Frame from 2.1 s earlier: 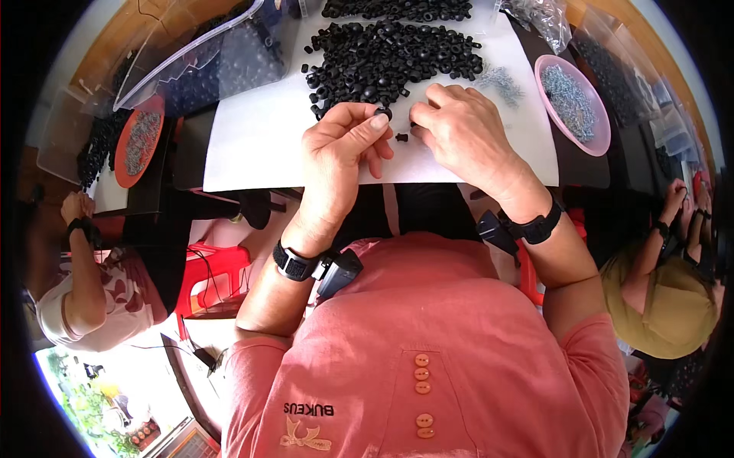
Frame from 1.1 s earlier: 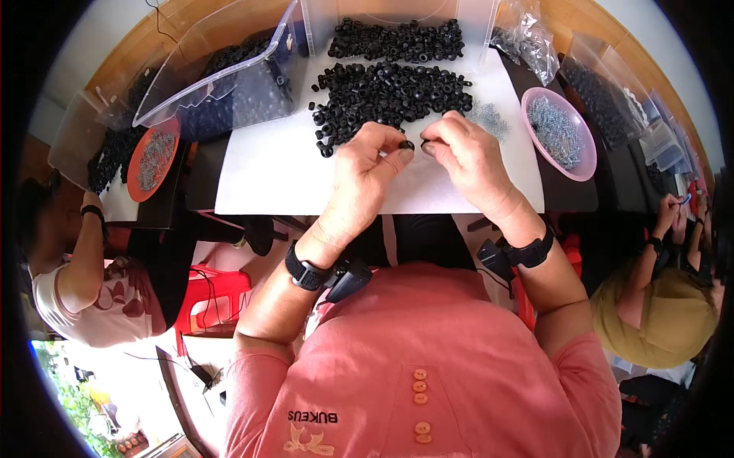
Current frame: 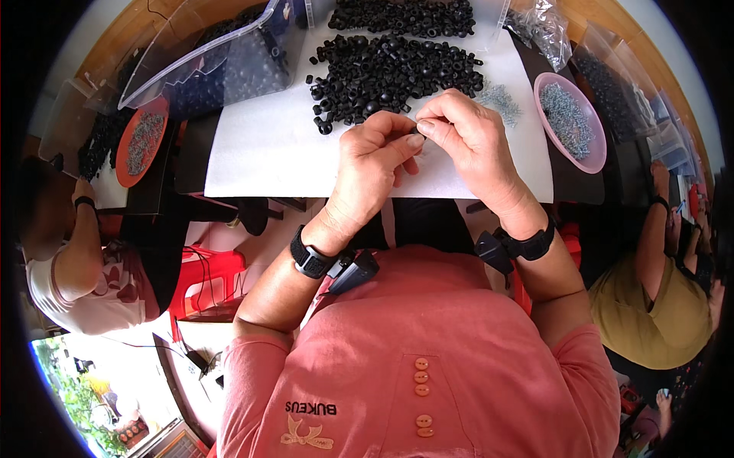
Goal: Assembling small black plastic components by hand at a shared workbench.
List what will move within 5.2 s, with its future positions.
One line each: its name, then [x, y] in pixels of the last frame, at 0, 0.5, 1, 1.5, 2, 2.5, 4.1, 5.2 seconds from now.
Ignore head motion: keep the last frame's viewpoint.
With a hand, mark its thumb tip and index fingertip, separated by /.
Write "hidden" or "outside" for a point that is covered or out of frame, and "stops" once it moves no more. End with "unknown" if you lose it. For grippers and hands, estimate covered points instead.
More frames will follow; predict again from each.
left hand: [418, 138]/[420, 135] [415, 142]/[413, 141] [418, 149]/[417, 145] [415, 146]/[413, 147] [412, 143]/[410, 146] [409, 140]/[408, 143] [206, 5]/outside [394, 148]/[393, 135]
right hand: [423, 123]/[430, 121] [433, 129]/[428, 122] [440, 132]/[430, 126] [437, 137]/[426, 128] [429, 130]/[431, 130] [419, 154]/[430, 140] [427, 120]/[426, 114] [402, 95]/[386, 86]

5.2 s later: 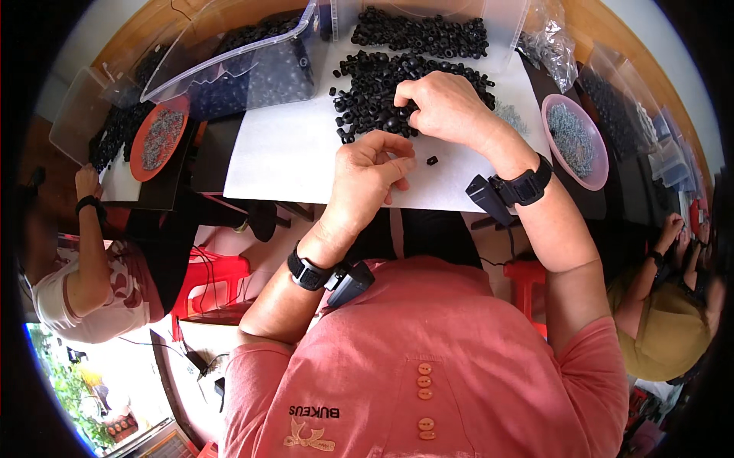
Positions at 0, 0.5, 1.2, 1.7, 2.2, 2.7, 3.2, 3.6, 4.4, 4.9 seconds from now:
round black plastic shell: hidden hidden hidden hidden [407, 113] [406, 112] [414, 148] [423, 155] [428, 160] [394, 23]
left hand: [411, 162]/[410, 150] [410, 162]/[408, 146] [385, 144]/[390, 139] [402, 156]/[407, 151] [397, 156]/[402, 153] [391, 156]/[393, 151] [402, 148]/[407, 153] [411, 154]/[419, 155] [415, 158]/[423, 156] [365, 17]/[389, 33]
right hand: [419, 111]/[404, 103] [415, 111]/[407, 103] [421, 100]/[420, 97] [420, 116]/[413, 110] [418, 107]/[412, 105] [415, 106]/[413, 100] [423, 145]/[420, 137] [441, 153]/[440, 144] [436, 161]/[440, 150] [401, 309]/[382, 307]

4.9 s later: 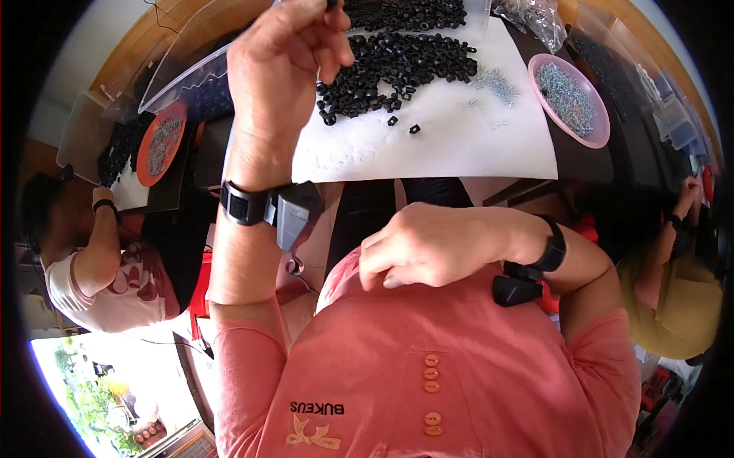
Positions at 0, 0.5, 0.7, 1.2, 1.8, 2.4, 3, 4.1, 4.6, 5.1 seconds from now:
round black plastic shell: [330, 3] [372, 61] [385, 81] [409, 123] [410, 132] [408, 133] [391, 124] [400, 123] stops
small black plastic plunger: [414, 129] [414, 129] [414, 129] [414, 129] [414, 129] [414, 129] [414, 129] hidden [400, 116] [399, 117]
tiny metal spring: hidden hidden hidden hidden [436, 120] [408, 130] [391, 122] hidden hidden hidden
right hand: [389, 283]/[369, 281] [319, 311]/[283, 304] [356, 303]/[308, 295] [509, 125]/[496, 117] [457, 119]/[452, 115] [422, 135]/[395, 109] [431, 121]/[431, 115] [402, 112]/[412, 107] [408, 109]/[415, 105] [399, 112]/[402, 114]

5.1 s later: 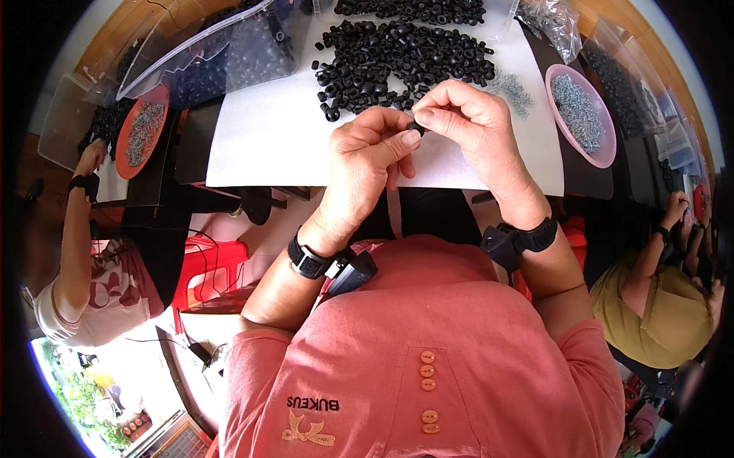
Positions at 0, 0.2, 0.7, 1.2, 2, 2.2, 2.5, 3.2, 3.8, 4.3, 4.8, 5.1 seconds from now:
round black plastic shell: hidden hidden hidden hidden hidden hidden hidden hidden [391, 85] [426, 130] [435, 146] [428, 151]
left hand: [414, 132]/[414, 128] [414, 131]/[414, 128] [414, 133]/[412, 129] [413, 132]/[411, 131] [397, 119]/[402, 118] [408, 119]/[415, 124] [420, 132]/[427, 144] [387, 119]/[401, 126] [401, 146]/[407, 143] [421, 144]/[423, 112] [432, 154]/[428, 142] [421, 155]/[416, 144]
right hand: [419, 114]/[421, 115] [423, 115]/[429, 115] [426, 123]/[435, 118] [431, 126]/[440, 122] [411, 142]/[423, 130] [418, 132]/[430, 123] [419, 137]/[436, 129] outside [396, 85]/[381, 64] [444, 121]/[422, 92] [446, 124]/[434, 115] [431, 162]/[437, 147]

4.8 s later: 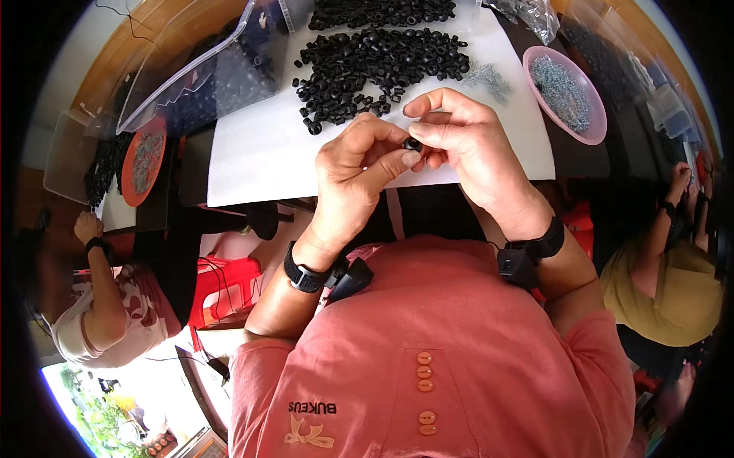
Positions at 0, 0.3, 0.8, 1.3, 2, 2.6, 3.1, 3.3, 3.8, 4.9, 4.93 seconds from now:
round black plastic shell: [412, 145] [405, 152] [399, 144] [399, 144] [394, 150] [358, 132] [366, 134] [378, 135] [389, 134] stops
tiny metal spring: hidden hidden hidden [487, 129] [393, 145] [358, 129] [367, 132] hidden hidden hidden hidden
left hand: [410, 154]/[405, 142] [399, 156]/[394, 146] [397, 149]/[399, 143] [394, 149]/[400, 141] [393, 154]/[396, 151] [353, 133]/[359, 129] [362, 139]/[367, 131] [375, 137]/[377, 132] [387, 136]/[388, 136] stops
right hand: [420, 123]/[409, 116] [411, 162]/[413, 147] [467, 125]/[474, 123] [495, 132]/[492, 125] [406, 156]/[403, 141] [394, 125]/[399, 122] [382, 114]/[391, 112] [381, 120]/[386, 118] [392, 117]/[387, 117] [400, 124]/[401, 122] [400, 125]/[401, 122]

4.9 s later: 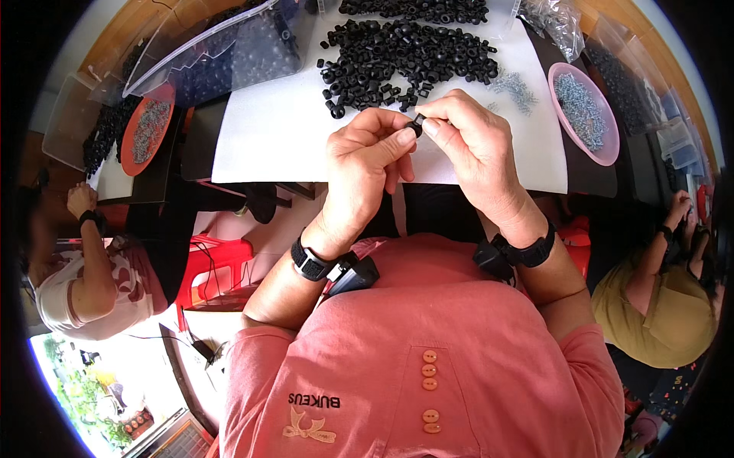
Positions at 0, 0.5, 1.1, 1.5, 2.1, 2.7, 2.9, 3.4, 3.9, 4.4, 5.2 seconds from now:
round black plastic shell: [414, 129] [412, 130] [408, 128] [407, 129] [420, 140] [421, 96] hidden hidden hidden hidden hidden
small black plastic plunger: [420, 119] [416, 119] [410, 119] [411, 123] [425, 134] hidden hidden hidden hidden hidden hidden
round black plastic shell: hidden hidden hidden hidden hidden hidden hidden hidden hidden [370, 60] [425, 131]
left hand: [408, 127]/[410, 128] [409, 127]/[409, 128] [403, 126]/[405, 126] [401, 124]/[407, 124] [416, 137]/[422, 143] [393, 106]/[416, 126] [394, 109]/[412, 122] [415, 134]/[424, 135] [417, 133]/[425, 133] [412, 128]/[418, 127] [412, 127]/[420, 126]
right hand: [430, 119]/[431, 116] [431, 120]/[428, 116] [429, 119]/[418, 111] [416, 146]/[412, 120] [416, 143]/[432, 134] [408, 104]/[423, 87] outside [357, 55]/[338, 61] [361, 55]/[351, 59] [380, 59]/[380, 51] [430, 146]/[440, 125]

